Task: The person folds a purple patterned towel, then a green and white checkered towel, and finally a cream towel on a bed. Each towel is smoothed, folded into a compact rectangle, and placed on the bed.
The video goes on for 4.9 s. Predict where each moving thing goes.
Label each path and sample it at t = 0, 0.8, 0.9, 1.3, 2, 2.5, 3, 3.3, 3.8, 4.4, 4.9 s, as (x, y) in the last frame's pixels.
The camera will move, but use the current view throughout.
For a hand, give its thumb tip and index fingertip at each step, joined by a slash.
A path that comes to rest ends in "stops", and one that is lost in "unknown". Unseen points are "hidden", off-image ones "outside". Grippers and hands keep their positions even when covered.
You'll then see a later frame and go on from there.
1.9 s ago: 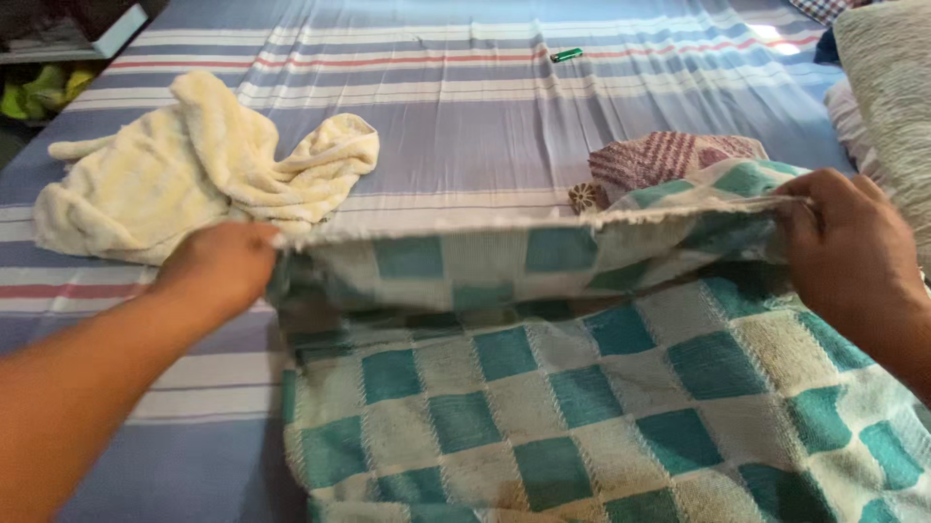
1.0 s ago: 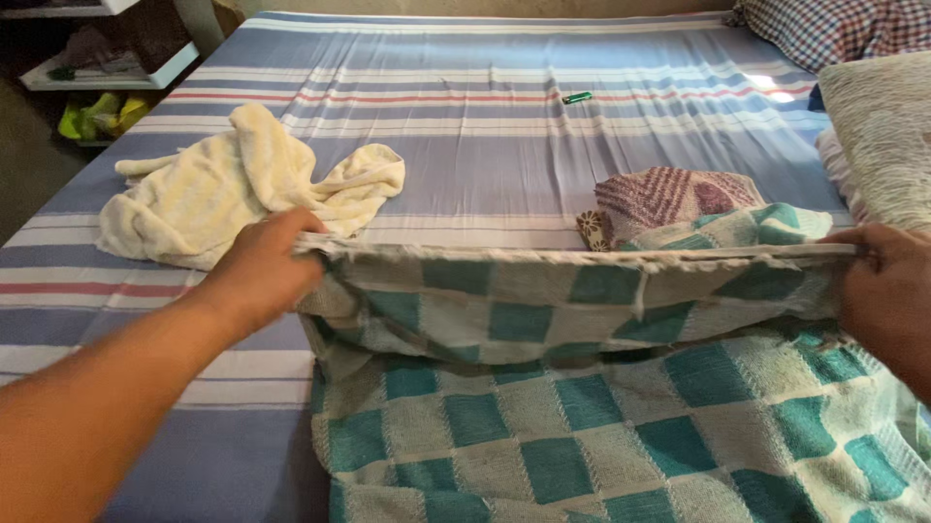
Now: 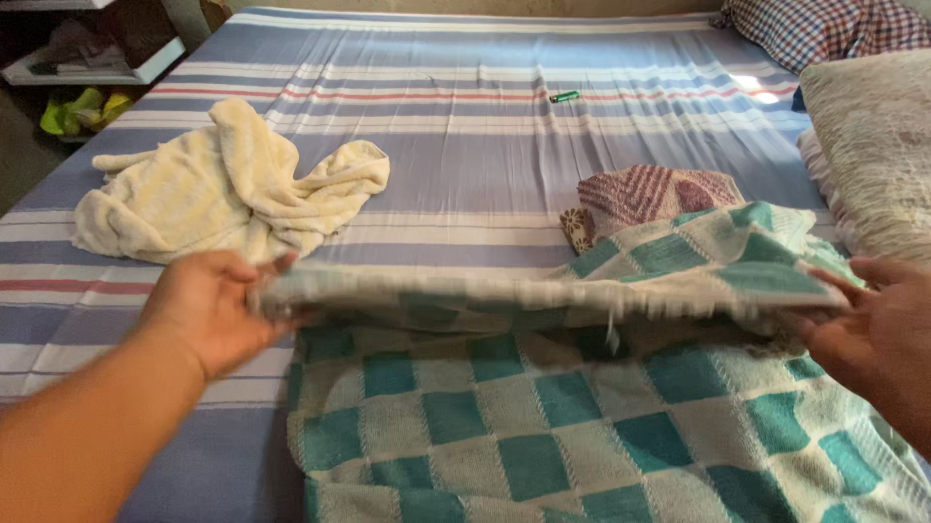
green and white checkered towel: (582, 370) (590, 374) (580, 365) (579, 375) (577, 378) (504, 373) (454, 367) (457, 361) (404, 368) (396, 362) (434, 357)
left hand: (264, 273)/(281, 261) (293, 380)/(303, 388) (269, 376)/(277, 371) (287, 453)/(288, 456) (269, 332)/(263, 320) (137, 353)/(153, 350) (140, 391)/(146, 397) (160, 391)/(179, 383) (234, 418)/(210, 369) (193, 356)/(200, 358) (220, 324)/(248, 332)
right hand: (813, 293)/(792, 273) (822, 368)/(820, 333) (825, 364)/(830, 332) (840, 403)/(822, 369) (792, 397)/(821, 344) (621, 439)/(617, 425) (513, 424)/(522, 422) (309, 425)/(316, 408) (207, 413)/(219, 356) (243, 359)/(240, 347) (212, 363)/(221, 366)

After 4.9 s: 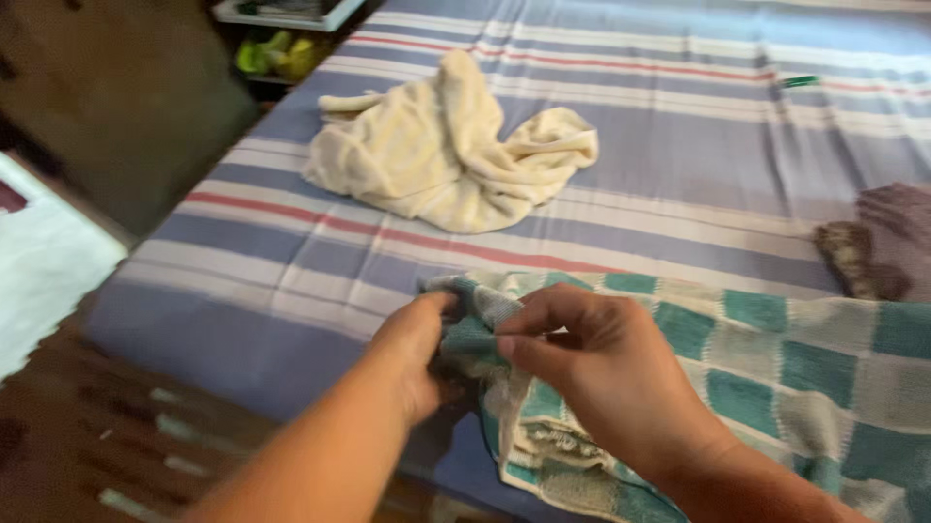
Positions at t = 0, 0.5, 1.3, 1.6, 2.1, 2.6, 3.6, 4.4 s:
green and white checkered towel: (742, 392) (709, 390) (576, 349) (578, 351) (582, 359) (533, 353) (537, 343) (595, 361)
left hand: (458, 294)/(476, 305) (428, 204)/(429, 211) (428, 190)/(427, 191) (420, 248)/(421, 189) (379, 293)/(386, 245) (309, 271)/(323, 239) (712, 507)/(740, 377) (833, 392)/(810, 370)
right hand: (511, 343)/(512, 347) (470, 314)/(476, 328) (285, 343)/(294, 355) (284, 348)/(309, 327) (417, 363)/(430, 344) (540, 422)/(549, 380) (779, 462)/(771, 457) outside

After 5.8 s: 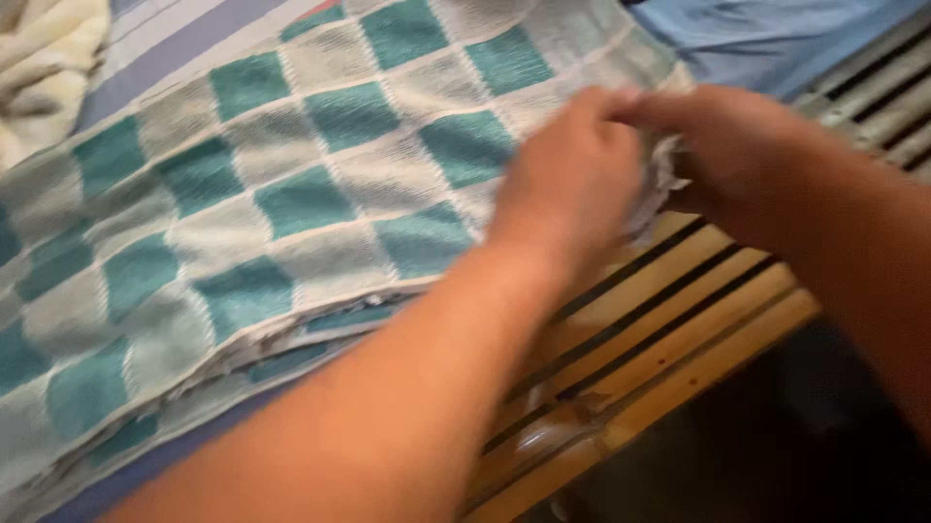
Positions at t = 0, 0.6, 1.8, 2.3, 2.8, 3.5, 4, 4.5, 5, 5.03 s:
green and white checkered towel: (298, 218) (406, 240) (293, 214) (242, 252) (227, 264) (229, 267) (281, 250) (293, 238) (319, 235) (319, 233)
left hand: (620, 131)/(615, 133) (514, 17)/outside (335, 217)/(291, 159) (250, 391)/(226, 337) (183, 323)/(211, 336) (230, 298)/(217, 246) (223, 259)/(179, 210) (226, 210)/(167, 155) (232, 177)/(206, 141) (231, 176)/(204, 139)
right hand: (643, 95)/(624, 122) (601, 164)/(594, 165) (406, 203)/(394, 143) (389, 306)/(341, 279) (393, 257)/(408, 261) (293, 272)/(267, 238) (305, 212)/(290, 149) (300, 187)/(288, 132) (362, 96)/(346, 50) (374, 88)/(359, 42)

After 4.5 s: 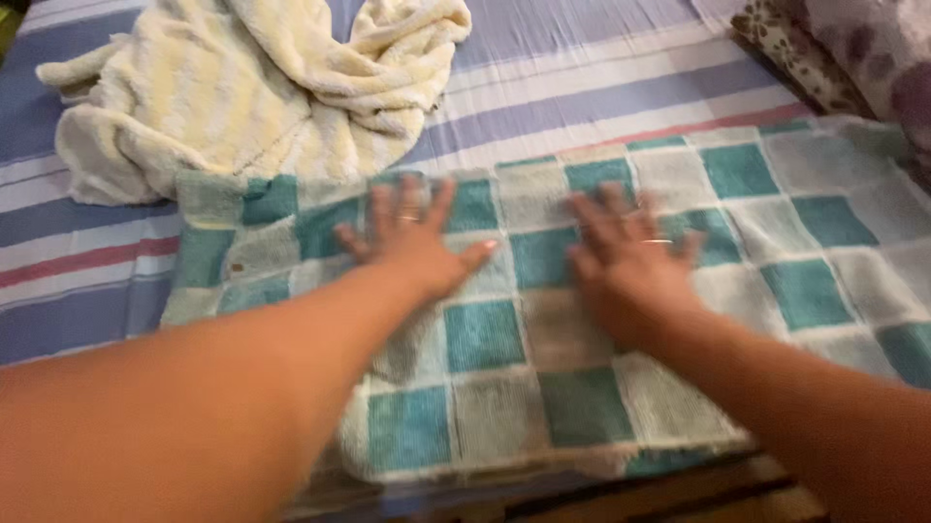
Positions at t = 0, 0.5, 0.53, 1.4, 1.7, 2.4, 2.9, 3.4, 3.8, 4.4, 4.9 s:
green and white checkered towel: (531, 298) (545, 303) (546, 301) (524, 312) (519, 315) (447, 349) (453, 342) (442, 336) (456, 336) (469, 349) (465, 331)
left hand: (491, 250)/(451, 181) (493, 220)/(474, 179) (492, 219)/(474, 177) (695, 265)/(690, 200) (643, 267)/(616, 237) (477, 315)/(452, 282) (456, 209)/(439, 186) (483, 311)/(472, 253) (518, 313)/(505, 281) (598, 326)/(597, 275) (761, 448)/(729, 334)
right hand: (569, 258)/(567, 204) (648, 199)/(638, 155) (661, 197)/(652, 153) (848, 287)/(910, 289) (790, 237)/(759, 227) (584, 292)/(581, 234) (546, 336)/(559, 225) (508, 292)/(492, 249) (617, 317)/(610, 308) (712, 321)/(714, 299) (682, 260)/(682, 266)

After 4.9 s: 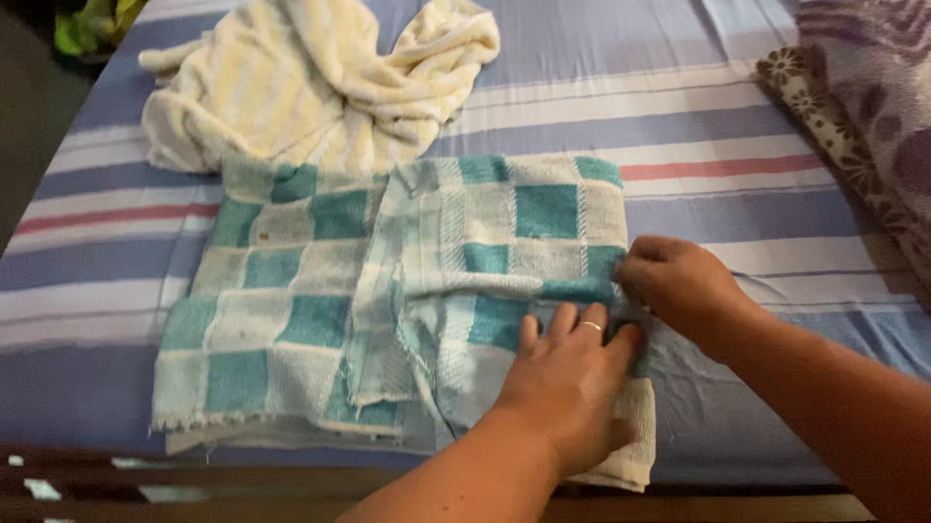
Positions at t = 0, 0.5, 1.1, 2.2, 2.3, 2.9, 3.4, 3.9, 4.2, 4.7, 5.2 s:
green and white checkered towel: (407, 305) (409, 318) (421, 311) (426, 304) (432, 303) (418, 298) (422, 298) (425, 301) (422, 304) (412, 300) (419, 290)
left hand: (637, 440)/(632, 337) (627, 477)/(641, 426) (648, 362)/(646, 300) (645, 382)/(643, 301) (646, 379)/(645, 304) (629, 377)/(628, 311) (484, 228)/(485, 203) (456, 209)/(401, 159) (416, 266)/(421, 211) (334, 319)/(323, 268) (238, 314)/(200, 303)
right hand: (614, 269)/(620, 276) (632, 221)/(624, 232) (616, 170)/(621, 182) (618, 157)/(617, 171) (613, 153)/(616, 164) (582, 137)/(592, 145) (560, 187)/(554, 161) (514, 223)/(510, 174) (509, 237)/(506, 187) (410, 299)/(417, 243) (375, 356)/(379, 281)

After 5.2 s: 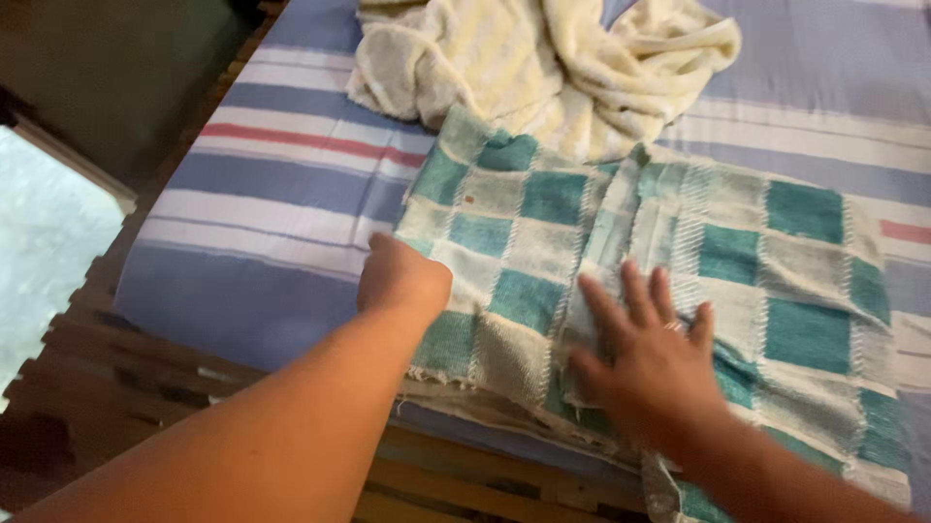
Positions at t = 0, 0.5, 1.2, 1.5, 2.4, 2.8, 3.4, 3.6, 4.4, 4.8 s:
green and white checkered towel: (640, 298) (715, 332) (738, 344) (762, 321) (762, 342) (752, 330) (746, 330) (759, 336) (746, 362) outside
left hand: (427, 267)/(386, 244) (749, 291)/(695, 201) (851, 255)/(796, 190) (866, 220)/(831, 184) (715, 169)/(699, 168) (706, 147)/(702, 144) (835, 264)/(858, 220) (853, 288)/(868, 233) (687, 331)/(607, 281) outside/(848, 226)
right hand: (573, 352)/(588, 274) (800, 278)/(714, 282) (789, 415)/(825, 393) (851, 410)/(866, 390) (721, 332)/(720, 272) (693, 372)/(679, 304) (853, 385)/(879, 325) (850, 377)/(886, 323) (803, 370)/(921, 338) outside

